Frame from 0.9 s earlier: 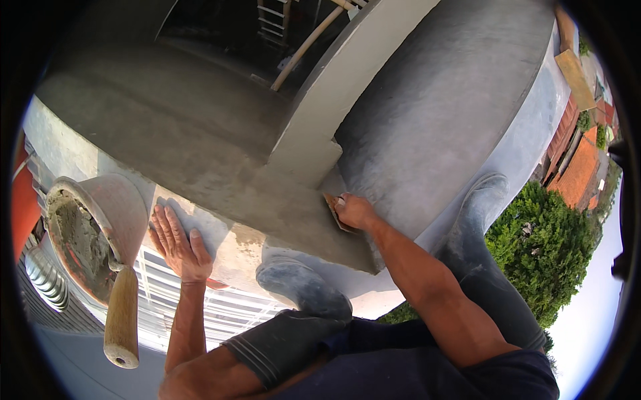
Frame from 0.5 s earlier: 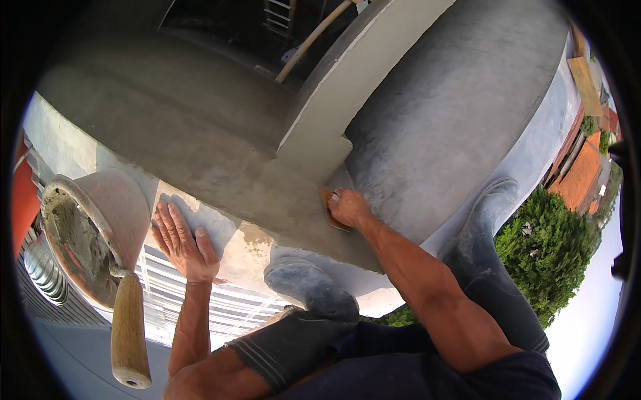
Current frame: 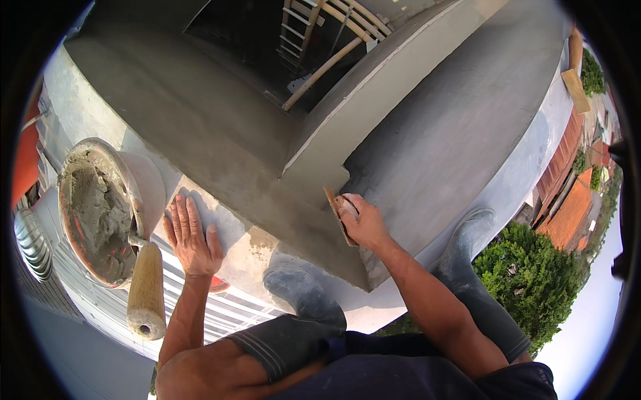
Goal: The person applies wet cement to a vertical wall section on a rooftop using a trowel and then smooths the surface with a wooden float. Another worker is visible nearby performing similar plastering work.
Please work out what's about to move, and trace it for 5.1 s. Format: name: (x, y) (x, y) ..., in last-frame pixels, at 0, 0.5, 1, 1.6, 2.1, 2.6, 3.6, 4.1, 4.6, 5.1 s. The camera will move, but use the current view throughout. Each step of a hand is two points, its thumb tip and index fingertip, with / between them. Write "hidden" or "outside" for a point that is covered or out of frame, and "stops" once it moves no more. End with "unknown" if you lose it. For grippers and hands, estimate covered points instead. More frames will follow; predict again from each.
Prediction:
small flat finishing trowel: (340, 216) (360, 204) (544, 167) (501, 173) (478, 132) (468, 133) stops
left hand: (209, 227)/(187, 200) (211, 223)/(191, 196) (209, 215)/(188, 189) (202, 215)/(182, 188) (207, 230)/(183, 198) (216, 241)/(182, 199) (218, 242)/(182, 199) unknown
right hand: (342, 210)/(345, 197) (358, 197)/(359, 195) (550, 161)/(553, 154) (503, 176)/(498, 183) (478, 147)/(483, 134) (468, 147)/(474, 137) (466, 144)/(472, 133) stops

